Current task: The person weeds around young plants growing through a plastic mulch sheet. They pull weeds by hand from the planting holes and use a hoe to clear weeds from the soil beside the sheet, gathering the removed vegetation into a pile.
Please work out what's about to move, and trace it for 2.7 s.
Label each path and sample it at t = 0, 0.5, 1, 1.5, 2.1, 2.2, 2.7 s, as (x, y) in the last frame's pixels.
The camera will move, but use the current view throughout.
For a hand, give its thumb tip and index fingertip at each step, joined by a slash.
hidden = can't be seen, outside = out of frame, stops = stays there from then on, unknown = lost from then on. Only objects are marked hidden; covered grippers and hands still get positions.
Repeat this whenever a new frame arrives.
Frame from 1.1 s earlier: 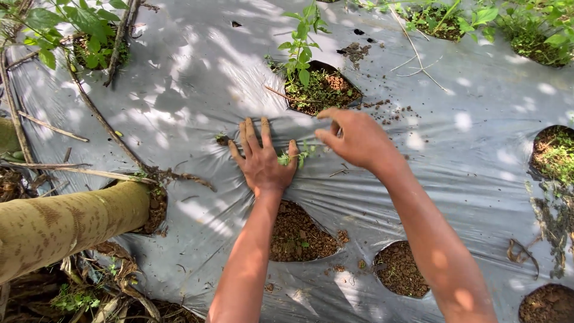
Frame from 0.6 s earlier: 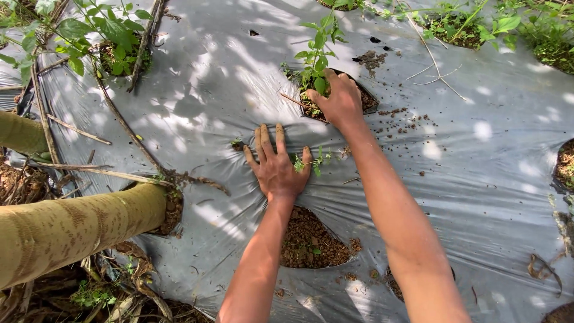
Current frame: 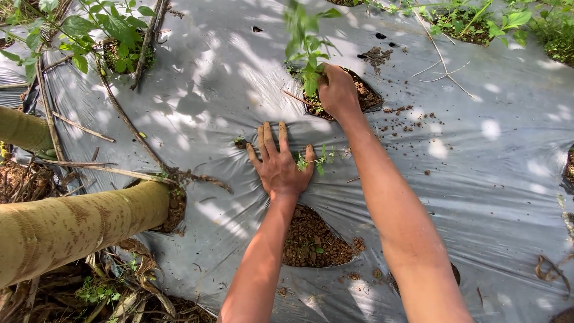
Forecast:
tall leafy green weed: (309, 49) (327, 57) (367, 38) (325, 182) stops
small reddish-brown twig: (294, 96) (294, 96) (294, 96) (294, 96) (295, 86) (295, 91) (297, 121)
right hand: (320, 78)/(317, 77) (328, 85)/(327, 82) (367, 58)/(364, 63) (363, 142)/(358, 134) (322, 96)/(329, 77) (323, 93)/(329, 77) (331, 89)/(340, 94)

